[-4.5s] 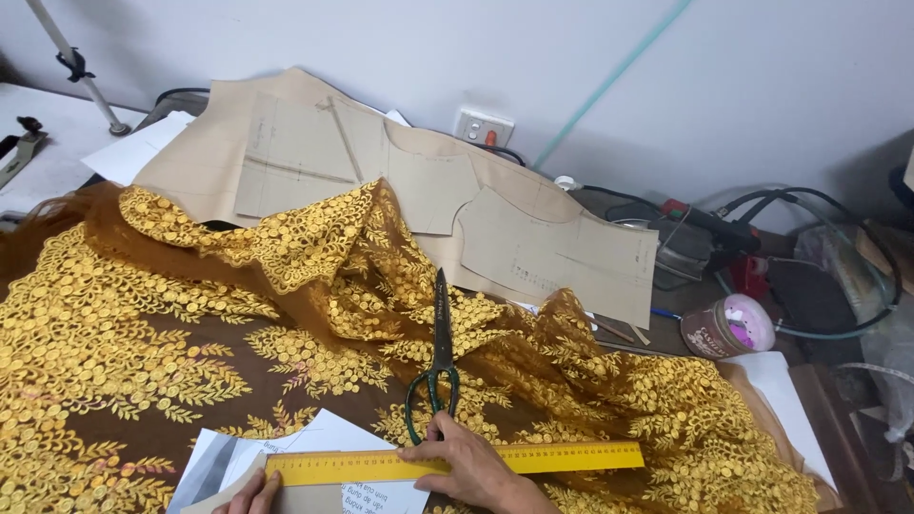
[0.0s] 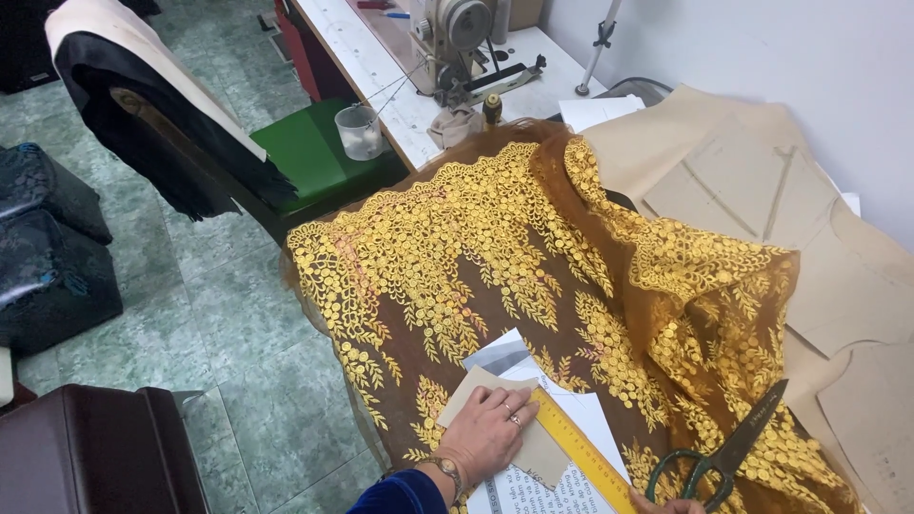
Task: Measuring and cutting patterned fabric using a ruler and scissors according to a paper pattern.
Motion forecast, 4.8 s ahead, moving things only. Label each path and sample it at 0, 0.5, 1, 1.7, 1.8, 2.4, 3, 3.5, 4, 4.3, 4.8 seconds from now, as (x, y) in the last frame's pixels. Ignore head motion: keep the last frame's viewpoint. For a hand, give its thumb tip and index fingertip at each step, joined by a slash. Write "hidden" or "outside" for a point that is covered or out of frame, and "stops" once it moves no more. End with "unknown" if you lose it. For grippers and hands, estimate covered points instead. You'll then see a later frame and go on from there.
yellow ruler: (637, 505) (637, 507) outside outside stops

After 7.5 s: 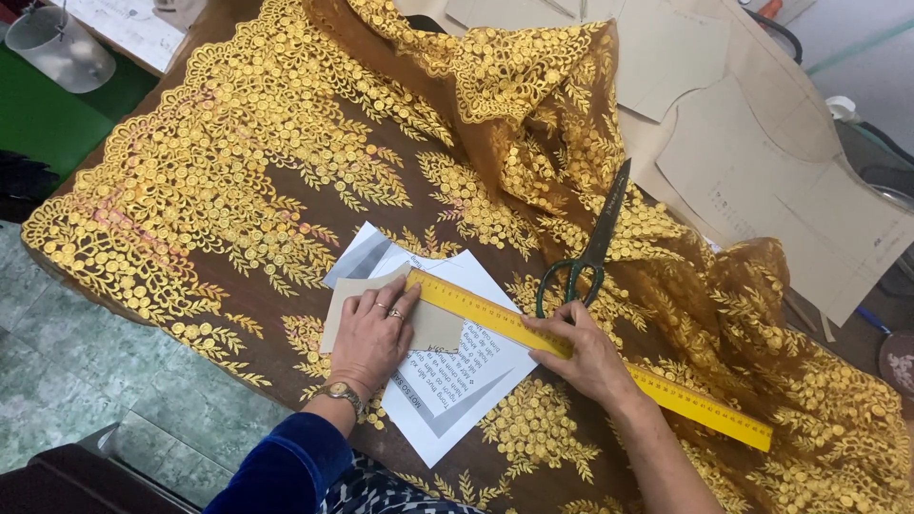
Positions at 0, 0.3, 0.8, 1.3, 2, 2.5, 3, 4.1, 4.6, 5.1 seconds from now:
yellow ruler: (581, 357) (581, 356) (580, 357) (671, 336) (690, 342) (685, 335) stops
small cardboard pattern piece: (393, 316) (391, 316) (391, 316) (399, 311) (400, 309) (407, 303) (407, 303) (415, 295) (451, 440) (475, 396)
left hand: (405, 318)/(418, 286) (405, 318)/(418, 287) (404, 320)/(417, 288) (411, 319)/(413, 283) (413, 315)/(416, 280) (415, 316)/(422, 284) (408, 313)/(420, 289) (382, 290)/(378, 286) (419, 411)/(415, 417) (410, 414)/(404, 417)
right hand: (535, 357)/(530, 331) (535, 358)/(530, 331) (536, 359)/(530, 330) (632, 307)/(647, 275) (660, 305)/(681, 279) (659, 319)/(677, 292) (660, 317)/(677, 293) (672, 322)/(688, 299) (509, 416)/(504, 390) (529, 394)/(525, 374)

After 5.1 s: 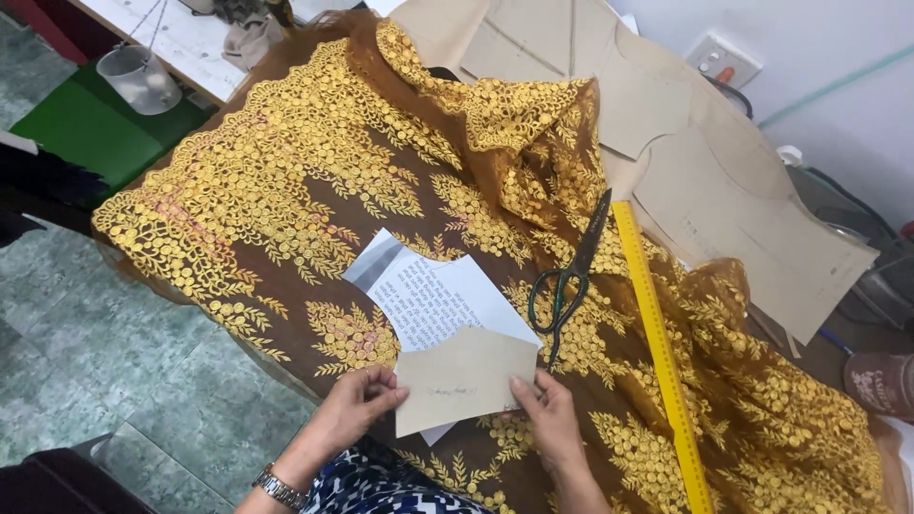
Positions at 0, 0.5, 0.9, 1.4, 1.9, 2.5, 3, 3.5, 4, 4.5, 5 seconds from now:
small cardboard pattern piece: (464, 381) (437, 385) (440, 372) (462, 338) (466, 353) (464, 351) (458, 352) (445, 339) (445, 336) (429, 324) (421, 256)
white printed paper pattern: (440, 314) (440, 314) (440, 314) (433, 324) (431, 326) (439, 332) (439, 335) (437, 335) (437, 336) (436, 337) (432, 263)
left hand: (405, 391)/(400, 395) (373, 360)/(379, 370) (374, 339)/(380, 347) (337, 267)/(338, 263) (344, 257)/(347, 256) (354, 257)/(359, 262) (359, 254)/(362, 251) (384, 276)/(370, 282) (373, 273)/(376, 276) (376, 279)/(380, 272) (344, 218)/(352, 221)
right hand: (512, 382)/(510, 368) (494, 388)/(489, 380) (496, 389)/(497, 396) (500, 369)/(499, 381) (499, 374)/(510, 379) (495, 371)/(503, 375) (491, 371)/(497, 372) (487, 371)/(488, 370) (488, 369)/(492, 363) (471, 350)/(474, 344) (510, 374)/(508, 366)

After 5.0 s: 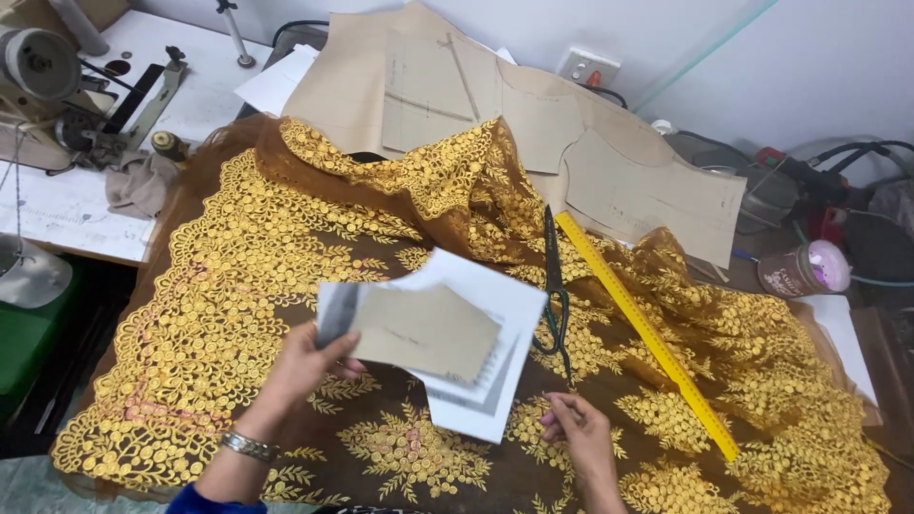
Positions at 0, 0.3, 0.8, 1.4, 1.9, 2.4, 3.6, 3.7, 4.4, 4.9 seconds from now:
small cardboard pattern piece: (424, 333) (364, 293) (336, 295) stops
white printed paper pattern: (440, 336) (375, 296) (341, 294) (338, 301) (344, 306) stops
left hand: (357, 341)/(361, 337) (303, 322)/(302, 315) (279, 324)/(273, 319) (268, 326)/(234, 300) (293, 359)/(281, 335) (342, 389)/(345, 379) (465, 425)/(457, 427) (465, 432)/(460, 436) (440, 478)/(414, 423) (441, 456)/(409, 410)
right hand: (553, 405)/(546, 397) (544, 408)/(537, 403) (535, 407)/(529, 411) (635, 385)/(617, 410) (837, 401)/(794, 413) unknown

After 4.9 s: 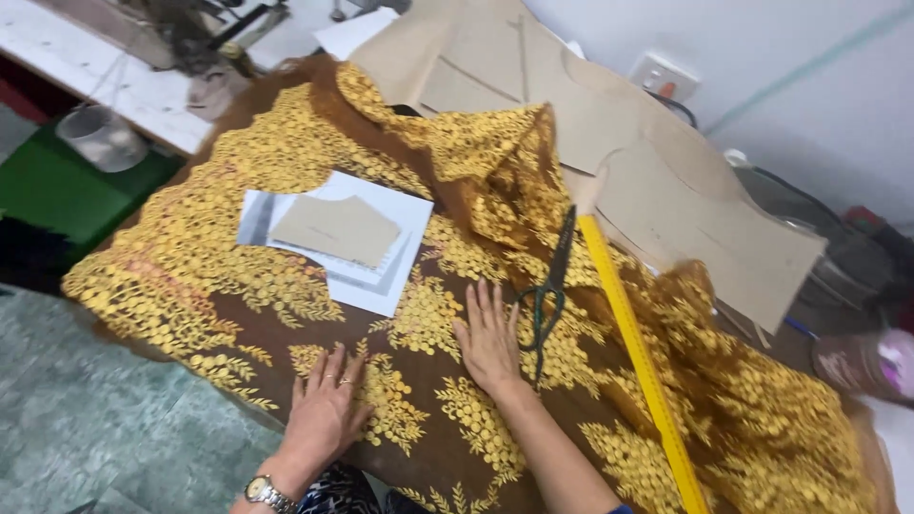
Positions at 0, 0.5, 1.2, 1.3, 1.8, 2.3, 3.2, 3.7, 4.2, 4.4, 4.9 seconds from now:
small cardboard pattern piece: (336, 230) (336, 230) (336, 230) (336, 230) (339, 233) (334, 237) (433, 248) (620, 168) (628, 165) stops
white printed paper pattern: (343, 240) (343, 240) (343, 240) (343, 240) (346, 243) (342, 248) (439, 256) (634, 177) (631, 171) stops
left hand: (376, 406)/(362, 353) (362, 398)/(344, 354) (264, 289)/(252, 274) (245, 265)/(236, 252) (249, 230)/(240, 225) (246, 237)/(248, 233) (299, 244)/(315, 238) (334, 327)/(348, 322) (356, 365)/(366, 361) (336, 374)/(348, 369) (316, 374)/(327, 364)
right hand: (454, 321)/(470, 285) (451, 323)/(467, 287) (417, 277)/(423, 270) (411, 272)/(420, 267) (419, 263)/(432, 264) (393, 252)/(405, 261) (487, 279)/(489, 280) (629, 240)/(624, 248) (533, 328)/(549, 310) (530, 332)/(553, 313) (542, 323)/(573, 303)

